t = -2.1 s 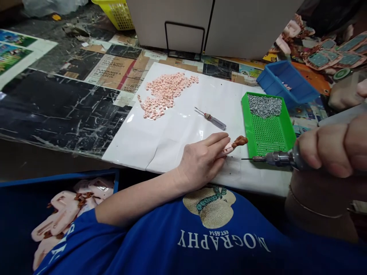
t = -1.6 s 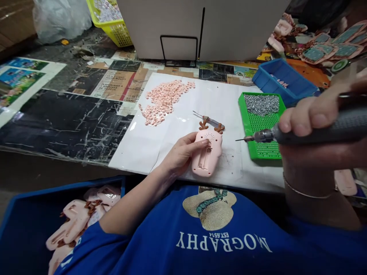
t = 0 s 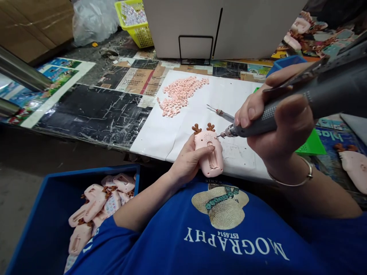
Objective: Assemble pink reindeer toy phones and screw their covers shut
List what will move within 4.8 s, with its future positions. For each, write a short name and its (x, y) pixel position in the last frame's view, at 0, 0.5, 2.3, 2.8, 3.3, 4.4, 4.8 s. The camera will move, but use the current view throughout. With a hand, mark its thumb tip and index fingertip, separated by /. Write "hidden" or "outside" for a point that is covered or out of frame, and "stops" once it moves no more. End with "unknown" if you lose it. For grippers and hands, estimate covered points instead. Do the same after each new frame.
pink reindeer toy phone: (209, 153) (209, 153) (211, 160) (213, 162) (216, 164) (186, 150) (197, 146)
grey electric screwdriver: (304, 99) (300, 106) (305, 112) (312, 122) hidden (276, 87) (294, 94)
left hand: (217, 146)/(211, 134) (217, 140)/(212, 134) (221, 148)/(219, 142) (220, 153)/(217, 141) (228, 152)/(220, 143) (188, 148)/(192, 137) (201, 144)/(203, 135)

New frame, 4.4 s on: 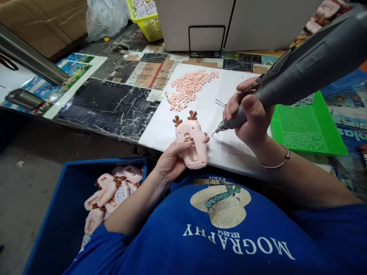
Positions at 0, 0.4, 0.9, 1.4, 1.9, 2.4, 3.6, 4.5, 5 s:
pink reindeer toy phone: (192, 144) (203, 140) (225, 139) (225, 131) (224, 131) (221, 131) (218, 133) (217, 131) (221, 130)
grey electric screwdriver: (295, 75) (315, 83) (362, 94) (359, 105) (355, 117) (356, 107) (342, 106) (330, 110) (328, 122)
left hand: (194, 142)/(198, 131) (207, 139)/(210, 130) (232, 137)/(233, 132) (228, 124)/(230, 121) (226, 124)/(229, 122) (224, 124)/(225, 121) (224, 126)/(224, 123) (220, 123)/(220, 120) (226, 124)/(223, 119)
right hand: (241, 99)/(241, 90) (286, 85)/(274, 84) outside/(348, 74) unknown

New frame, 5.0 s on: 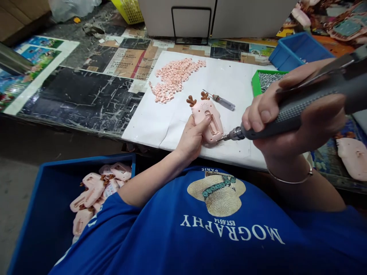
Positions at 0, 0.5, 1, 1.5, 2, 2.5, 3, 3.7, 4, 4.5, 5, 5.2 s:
pink reindeer toy phone: (208, 121) (209, 122) (210, 124) (216, 125) (219, 134) (222, 137) (224, 136) (202, 141) (194, 145) (187, 140) (196, 143) (197, 146)
grey electric screwdriver: (304, 105) (292, 96) (307, 96) (359, 110) outside stops
left hand: (212, 115)/(210, 110) (215, 117)/(213, 110) (220, 119)/(219, 112) (211, 132)/(214, 123) (222, 141)/(217, 131) (223, 140)/(219, 136) (222, 138)/(220, 133) (208, 129)/(215, 133) (199, 141)/(200, 131) (190, 144)/(191, 135) (200, 153)/(203, 135) (199, 153)/(202, 144)
right hand: (321, 88)/(285, 87) (272, 104)/(264, 91) (246, 122)/(247, 113) unknown

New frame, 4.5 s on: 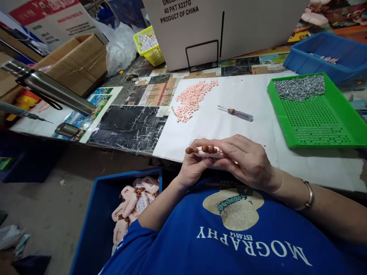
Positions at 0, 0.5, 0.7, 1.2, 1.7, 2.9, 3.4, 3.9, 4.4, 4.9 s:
pink reindeer toy phone: (209, 154) (218, 157) (219, 160) (219, 163) (221, 163) (225, 167) (223, 166) (223, 164) (221, 156) (229, 162)
left hand: (212, 159)/(211, 149) (222, 166)/(223, 150) (222, 167)/(224, 158) (223, 170)/(222, 163) (224, 173)/(221, 158) (227, 162)/(221, 149) (227, 161)/(221, 145) (228, 166)/(218, 141) (227, 167)/(214, 136) (230, 176)/(232, 157)
right hand: (214, 163)/(205, 143) (225, 165)/(217, 151) (222, 167)/(218, 156) (224, 165)/(223, 157) (223, 169)/(221, 159) (229, 151)/(227, 149) (231, 142)/(229, 144) (237, 142)/(232, 142) (234, 157)/(230, 149) (231, 165)/(230, 155)

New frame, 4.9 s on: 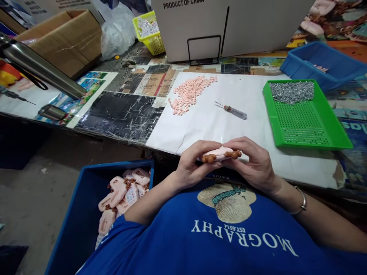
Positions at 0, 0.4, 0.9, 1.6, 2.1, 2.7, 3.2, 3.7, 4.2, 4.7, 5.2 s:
pink reindeer toy phone: (221, 154) (223, 157) (220, 164) (219, 161) (220, 165) (213, 165) (210, 158) (206, 154) (213, 161) (211, 151) (218, 146)
left hand: (221, 168)/(224, 148) (223, 167)/(227, 150) (230, 172)/(231, 158) (225, 167)/(221, 160) (220, 172)/(223, 163) (221, 165)/(217, 154) (215, 168)/(213, 152) (208, 160)/(208, 151) (206, 145)/(202, 136) (222, 149)/(215, 127) (222, 153)/(225, 133)
right hand: (223, 158)/(222, 148) (224, 170)/(224, 149) (226, 165)/(223, 161) (222, 158)/(221, 156) (222, 170)/(219, 163) (245, 146)/(224, 146) (218, 163)/(214, 153) (212, 162)/(209, 153) (213, 163)/(210, 147) (218, 156)/(217, 141) (224, 153)/(225, 143)

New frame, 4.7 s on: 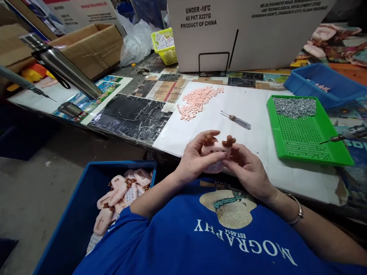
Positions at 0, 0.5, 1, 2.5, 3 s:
pink reindeer toy phone: (216, 156) (222, 151) (221, 156) (222, 172) (219, 168)
left hand: (227, 154)/(220, 134) (226, 158)/(230, 140) (217, 146)/(223, 144) (236, 182)/(236, 168) (233, 177)/(230, 169)
right hand: (221, 161)/(222, 147) (228, 158)/(229, 149) (220, 171)/(229, 150) (231, 169)/(230, 167) (232, 162)/(228, 160)

